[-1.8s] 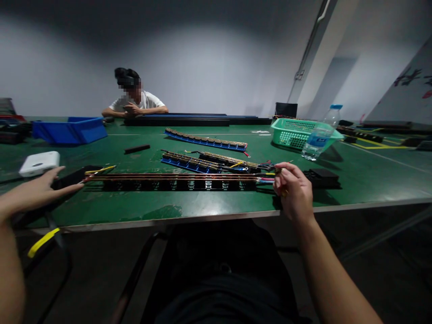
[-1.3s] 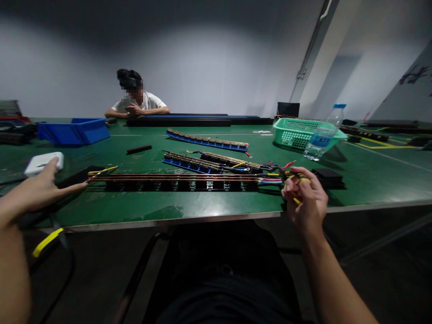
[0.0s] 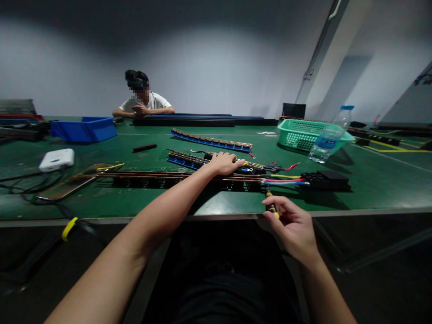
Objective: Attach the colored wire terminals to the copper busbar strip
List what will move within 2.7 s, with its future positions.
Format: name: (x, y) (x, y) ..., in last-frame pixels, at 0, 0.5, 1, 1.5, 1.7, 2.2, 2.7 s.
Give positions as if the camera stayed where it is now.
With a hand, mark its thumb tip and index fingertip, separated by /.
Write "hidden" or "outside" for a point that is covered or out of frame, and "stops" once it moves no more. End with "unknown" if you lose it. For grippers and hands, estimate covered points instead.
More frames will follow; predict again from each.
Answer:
yellow-handled pliers: (271, 202) (303, 207) (311, 204) (275, 195) (275, 197) (290, 198) (312, 177)
left hand: (246, 160)/(236, 161) (249, 164)/(238, 163) (252, 165)/(236, 167) (253, 168)/(239, 172) (254, 170)/(239, 173) (250, 167)/(242, 159) (248, 168)/(241, 163)
right hand: (265, 209)/(265, 202) (313, 211)/(306, 191) (324, 214)/(321, 188) (265, 209)/(260, 201) (267, 213)/(260, 203) (285, 205)/(292, 195) (303, 184)/(321, 165)

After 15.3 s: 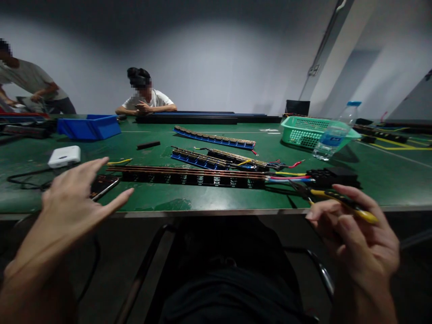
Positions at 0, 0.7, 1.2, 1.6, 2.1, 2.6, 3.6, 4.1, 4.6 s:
yellow-handled pliers: (327, 200) (313, 204) (301, 203) (302, 193) (298, 191) (276, 188) (280, 193) (293, 199) (292, 189)
long black copper busbar strip with colored wires: (219, 178) (219, 178) (219, 178) (219, 178) (219, 178) (223, 179) (207, 174) stops
left hand: (137, 185)/(127, 156) (255, 156)/(241, 151) (248, 157)/(243, 161) (246, 158)/(242, 161) (246, 159)/(242, 160) (248, 162)/(243, 160) unknown
right hand: (336, 213)/(339, 188) (304, 224)/(327, 184) (293, 230)/(307, 196) (290, 216)/(308, 184) (287, 214)/(300, 181) (259, 208)/(250, 195) (266, 187)/(271, 192) (277, 194)/(282, 198) (294, 193)/(283, 189)

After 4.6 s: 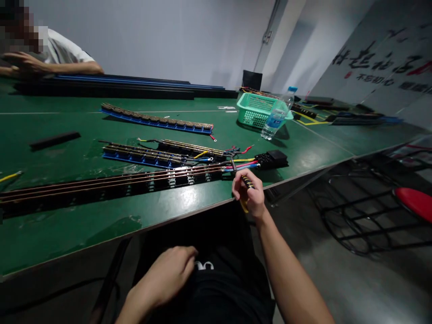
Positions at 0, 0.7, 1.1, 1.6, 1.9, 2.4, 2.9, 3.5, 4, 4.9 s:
yellow-handled pliers: (244, 183) (237, 188) (235, 179) (240, 184) (240, 185) (211, 176) (196, 174) (253, 169) (246, 161) (239, 166)
left hand: (205, 274)/(211, 280) (212, 145)/(205, 142) (214, 147)/(206, 150) (211, 145)/(206, 150) (209, 144)/(205, 148) (191, 139)/(185, 144) stops
right hand: (245, 188)/(236, 182) (226, 190)/(227, 182) (228, 185)/(229, 173) (266, 183)/(248, 180) (248, 193)/(242, 180) (227, 179)/(211, 169) (185, 184)/(182, 178) (269, 164)/(258, 156) (255, 156)/(247, 151) (234, 175)/(236, 156)

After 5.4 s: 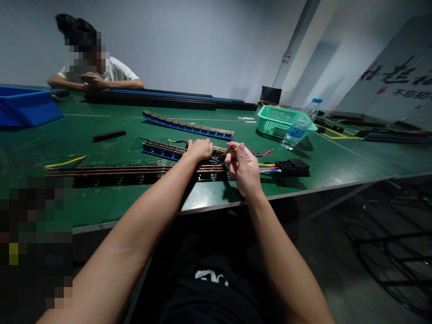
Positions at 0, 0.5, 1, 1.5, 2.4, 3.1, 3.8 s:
yellow-handled pliers: (231, 152) (253, 170) (283, 194) (254, 184) (266, 184) (252, 195) (220, 176)
right hand: (239, 143)/(226, 146) (220, 166)/(217, 161) (303, 197)/(296, 178) (246, 192)/(243, 183) (282, 175)/(272, 180) (246, 206)/(246, 187) (211, 175)/(207, 175)

